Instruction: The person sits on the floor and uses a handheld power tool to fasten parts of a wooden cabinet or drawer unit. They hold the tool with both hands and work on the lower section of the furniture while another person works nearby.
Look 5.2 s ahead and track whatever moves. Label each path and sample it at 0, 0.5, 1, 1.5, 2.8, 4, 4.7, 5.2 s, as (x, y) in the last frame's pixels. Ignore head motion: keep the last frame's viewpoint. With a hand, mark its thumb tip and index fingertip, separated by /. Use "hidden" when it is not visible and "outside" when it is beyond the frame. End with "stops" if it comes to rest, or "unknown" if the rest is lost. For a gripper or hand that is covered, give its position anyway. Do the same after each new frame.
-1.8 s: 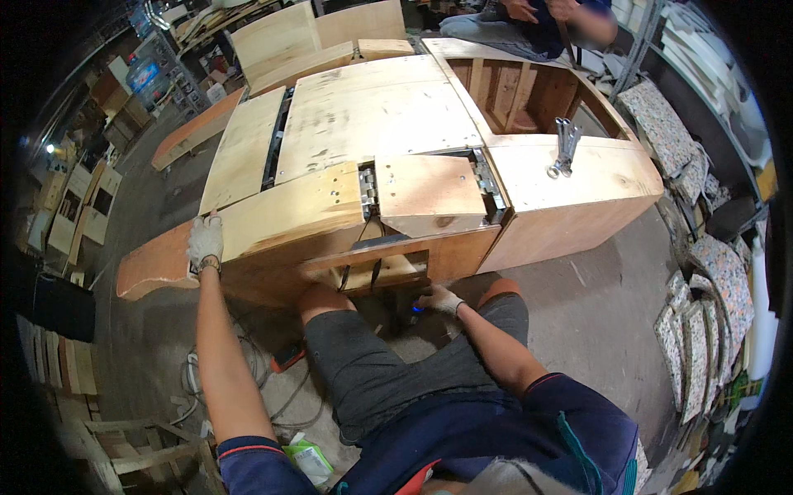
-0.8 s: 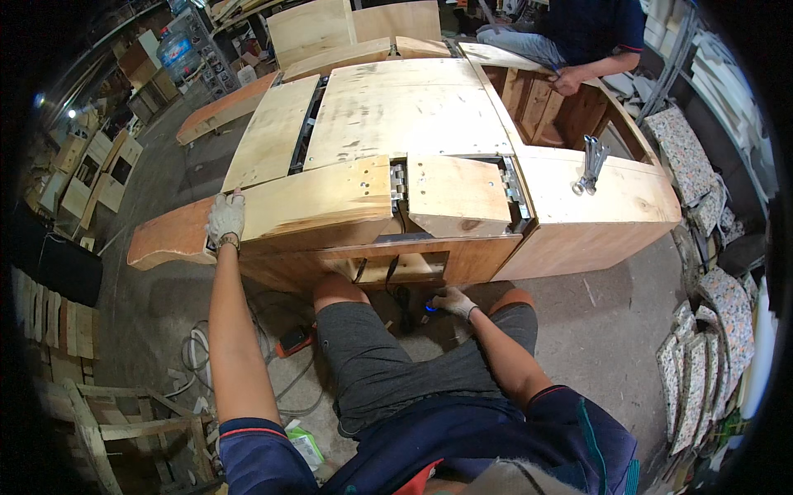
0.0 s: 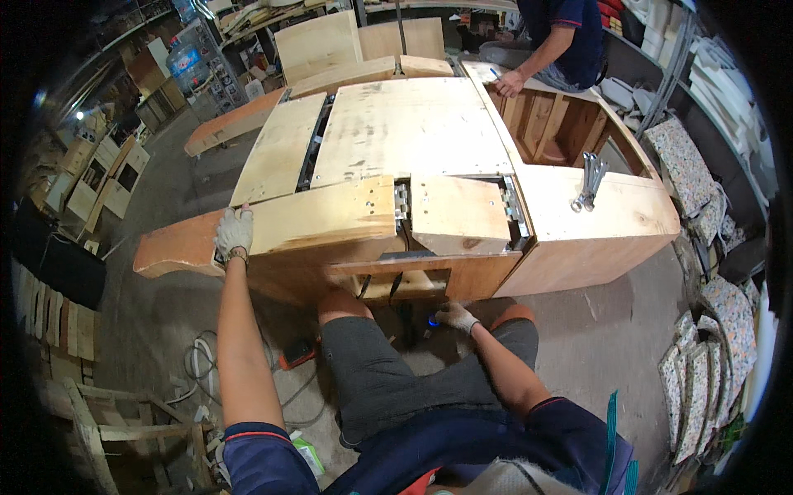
right hand: (432, 316)/(434, 314) (438, 314)/(440, 311) (433, 315)/(435, 313) (435, 315)/(437, 308) (436, 315)/(439, 304) (438, 312)/(442, 298) stops

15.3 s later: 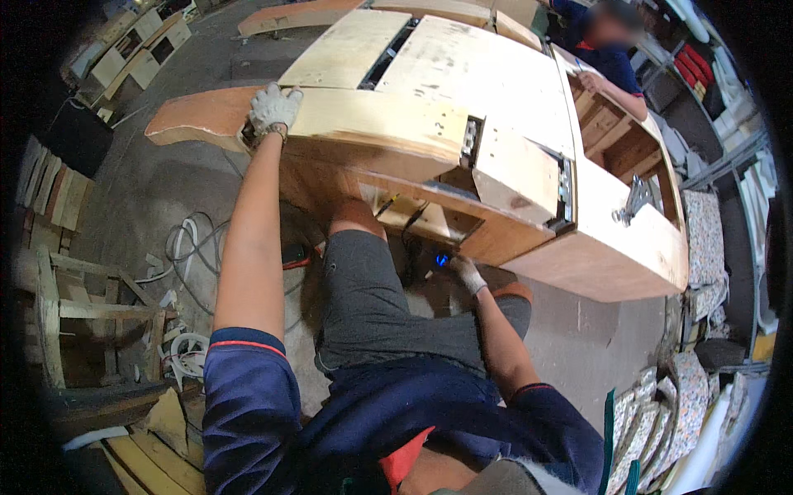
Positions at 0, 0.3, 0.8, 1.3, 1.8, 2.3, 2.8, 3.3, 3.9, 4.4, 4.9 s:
left hand: (297, 91)/(273, 93) (302, 91)/(275, 91) (298, 93)/(273, 97) (302, 91)/(277, 94) (300, 89)/(275, 93) (303, 86)/(278, 90) (300, 89)/(275, 93) (300, 92)/(274, 95) (301, 92)/(276, 94) (298, 92)/(273, 95) (296, 154)/(274, 155)

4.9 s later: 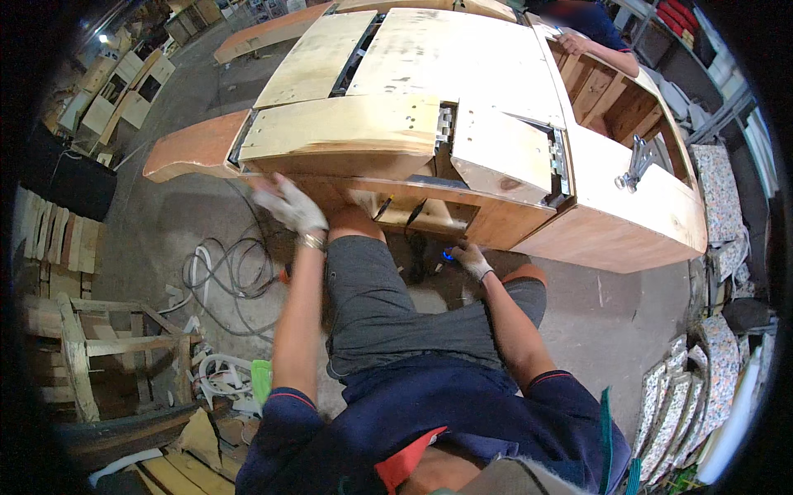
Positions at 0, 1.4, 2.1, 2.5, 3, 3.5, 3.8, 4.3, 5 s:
left hand: (279, 174)/(260, 177) (454, 253)/(440, 243) (453, 255)/(438, 245) (457, 256)/(442, 247) (453, 257)/(438, 249) (450, 234)/(445, 227) (356, 158)/(337, 148) (300, 100)/(284, 93) (306, 91)/(288, 99)

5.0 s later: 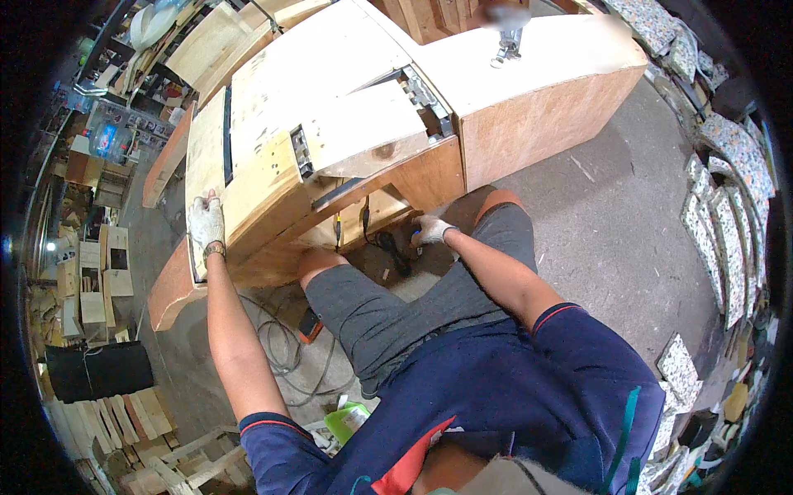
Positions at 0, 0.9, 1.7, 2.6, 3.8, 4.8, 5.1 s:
small wired controller with blue light: (416, 231) (421, 241) (433, 239) (436, 244) (423, 242) stops
left hand: (213, 190)/(207, 204) (222, 187)/(218, 200) (227, 183)/(217, 187) (217, 191)/(214, 195) (215, 200)/(207, 205) stops
right hand: (413, 242)/(415, 223) (418, 238)/(419, 231) (430, 235)/(427, 231) (436, 241)/(430, 236) (421, 246)/(421, 230) stops

